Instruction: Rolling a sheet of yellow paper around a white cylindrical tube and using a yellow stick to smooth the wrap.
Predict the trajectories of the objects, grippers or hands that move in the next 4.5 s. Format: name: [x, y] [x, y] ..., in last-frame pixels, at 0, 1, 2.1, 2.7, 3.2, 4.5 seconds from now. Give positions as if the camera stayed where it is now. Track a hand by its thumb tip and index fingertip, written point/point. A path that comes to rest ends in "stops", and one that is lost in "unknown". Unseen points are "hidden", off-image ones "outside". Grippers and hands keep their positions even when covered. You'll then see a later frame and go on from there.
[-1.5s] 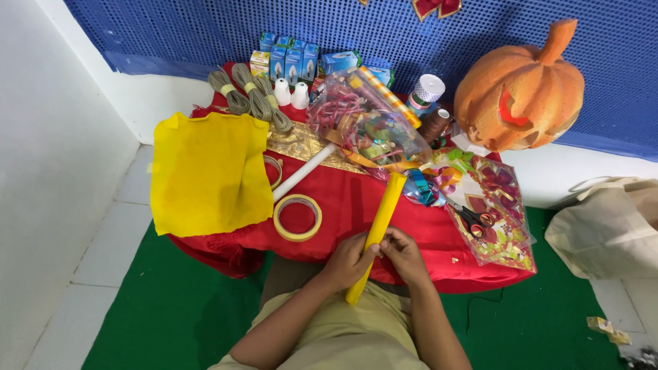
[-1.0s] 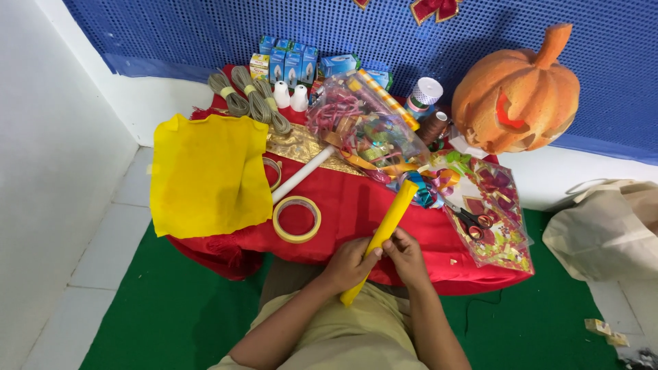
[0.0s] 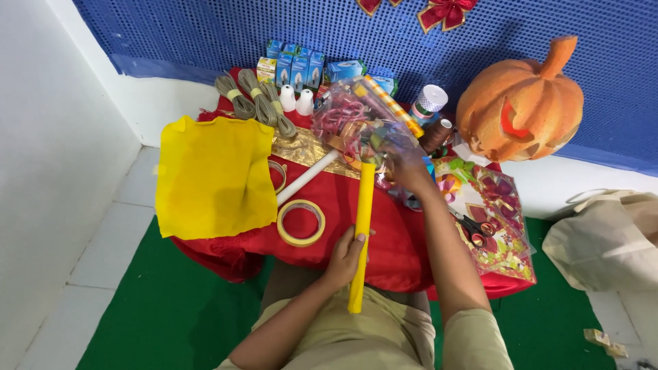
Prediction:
yellow wrapped tube: [362, 235] [363, 237] [364, 240] [364, 240] [365, 244] [366, 250]
light blue ribbon: [411, 199] [417, 200] [512, 248] [469, 304] [398, 264] [422, 274]
left hand: [360, 233]/[373, 233] [361, 235]/[374, 235] [366, 242]/[373, 242] [366, 243]/[372, 243] [365, 240]/[373, 236] [368, 237]/[370, 247]
right hand: [387, 161]/[380, 149] [433, 196]/[431, 192] [604, 245]/[609, 239] [572, 310]/[585, 310] [389, 222]/[389, 217] [389, 236]/[382, 240]

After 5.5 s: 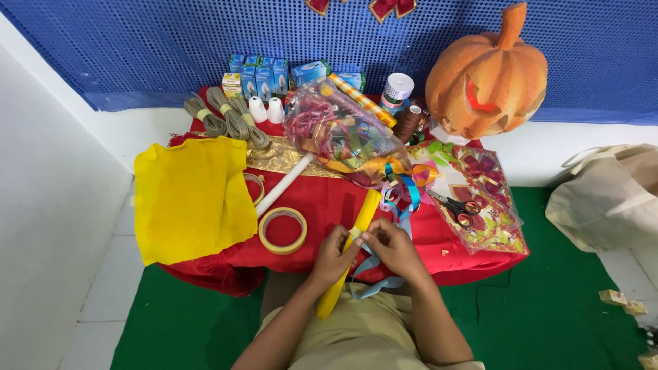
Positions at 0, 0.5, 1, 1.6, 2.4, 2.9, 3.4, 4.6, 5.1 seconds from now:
yellow wrapped tube: [350, 251] [350, 252] [350, 252] [350, 253] [278, 249] [276, 250] [377, 243] [362, 289] [337, 277]
light blue ribbon: [374, 267] [392, 235] [392, 228] stops
left hand: [358, 240]/[353, 239] [358, 240]/[356, 238] [358, 242]/[355, 238] [359, 243]/[355, 240] [250, 245]/[266, 229] [262, 248]/[253, 231] [348, 270]/[356, 268] [346, 283]/[352, 301] [325, 274]/[336, 278]
right hand: [364, 237]/[368, 235] [416, 180]/[419, 170] [371, 213]/[370, 205] [370, 217]/[373, 208] [343, 303]/[332, 259] [352, 267]/[349, 248] [435, 235]/[425, 219] [372, 294]/[372, 270] [361, 303]/[379, 272]

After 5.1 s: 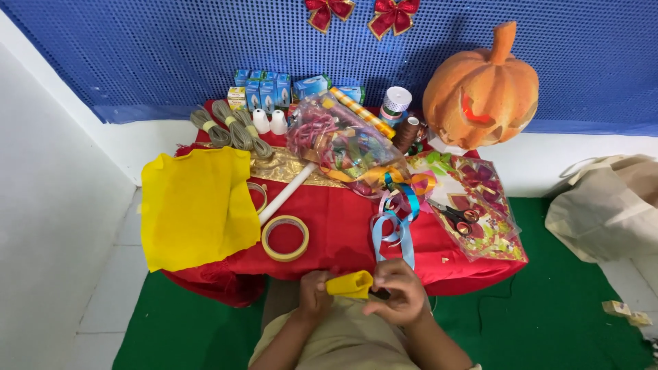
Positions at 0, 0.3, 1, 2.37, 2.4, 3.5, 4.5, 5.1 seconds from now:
yellow wrapped tube: [337, 287] [338, 287] [334, 292] [336, 294] [336, 293] [339, 291] [337, 291] [336, 303]
left hand: [326, 284]/[336, 287] [326, 282]/[337, 287] [324, 291]/[332, 285] [327, 298]/[333, 283] [327, 298]/[333, 283] [330, 295]/[334, 282] [329, 292]/[336, 277] [354, 315]/[349, 294]
right hand: [362, 311]/[379, 280] [353, 305]/[369, 278] [351, 314]/[366, 289] [373, 324]/[372, 308] [374, 324]/[371, 306] [393, 319]/[374, 300] [366, 306]/[367, 302] [383, 320]/[377, 312]

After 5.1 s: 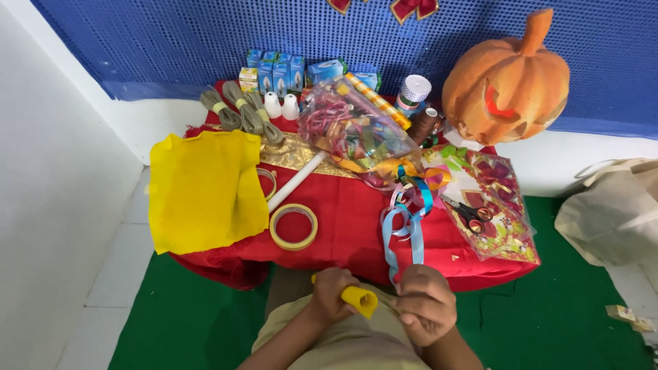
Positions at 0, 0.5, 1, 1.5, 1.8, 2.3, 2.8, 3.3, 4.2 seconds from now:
yellow wrapped tube: [344, 293] [342, 283] [341, 278] [341, 280] [341, 276] [345, 282] [343, 281] [347, 283] [346, 288]
left hand: [363, 307]/[357, 285] [352, 292]/[351, 276] [352, 287]/[347, 274] [353, 288]/[349, 275] [349, 285]/[346, 273] [359, 292]/[351, 280] [356, 290]/[349, 279] [361, 294]/[354, 282] [365, 298]/[357, 283]
right hand: [396, 315]/[389, 306] [366, 298]/[358, 290] [357, 285]/[353, 278] [354, 291]/[351, 281] [355, 292]/[351, 276] [361, 293]/[358, 286] [362, 294]/[354, 285] [366, 293]/[360, 287] [370, 278]/[362, 273]

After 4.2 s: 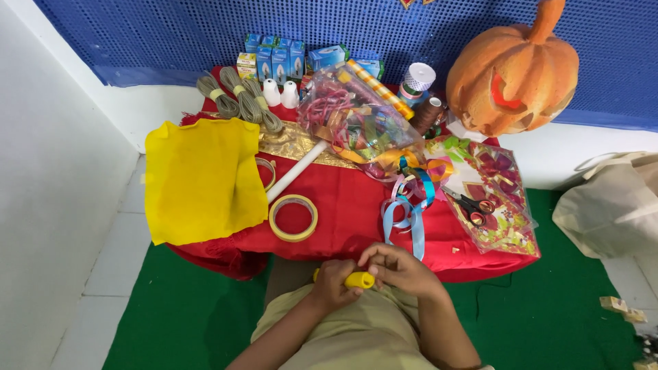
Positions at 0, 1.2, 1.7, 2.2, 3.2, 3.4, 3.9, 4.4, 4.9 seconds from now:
yellow wrapped tube: [347, 280] [344, 282] [346, 278] [352, 283] [350, 281] [350, 281] [349, 275] [349, 273] [384, 259]
left hand: [366, 290]/[357, 275] [368, 294]/[362, 278] [374, 291]/[357, 280] [379, 297]/[365, 283] [375, 295]/[363, 280] [375, 294]/[364, 280] [370, 287]/[360, 275] [369, 282]/[359, 272] [345, 279]/[339, 261]
right hand: [370, 270]/[363, 265] [374, 290]/[355, 288] [382, 283]/[366, 285] [396, 291]/[368, 293] [387, 289]/[382, 283] [387, 288]/[383, 282] [374, 289]/[372, 279] [370, 285]/[373, 275] [448, 254]/[449, 243]

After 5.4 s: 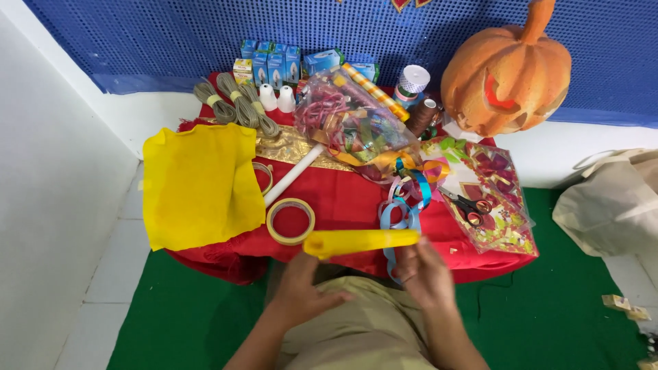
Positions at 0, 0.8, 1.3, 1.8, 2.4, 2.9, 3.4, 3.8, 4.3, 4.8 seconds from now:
yellow wrapped tube: [368, 241] [354, 282] [353, 270] stops
left hand: [350, 295]/[332, 244] [386, 276]/[374, 274] [381, 262]/[364, 265] stops
right hand: [422, 244]/[413, 238] [364, 269]/[352, 271] [410, 285]/[417, 275] [390, 314]/[381, 308] [371, 325]/[365, 308] [378, 336]/[377, 308] [386, 330]/[377, 305] [380, 328]/[375, 304] [388, 346]/[378, 308] [385, 353]/[374, 310]

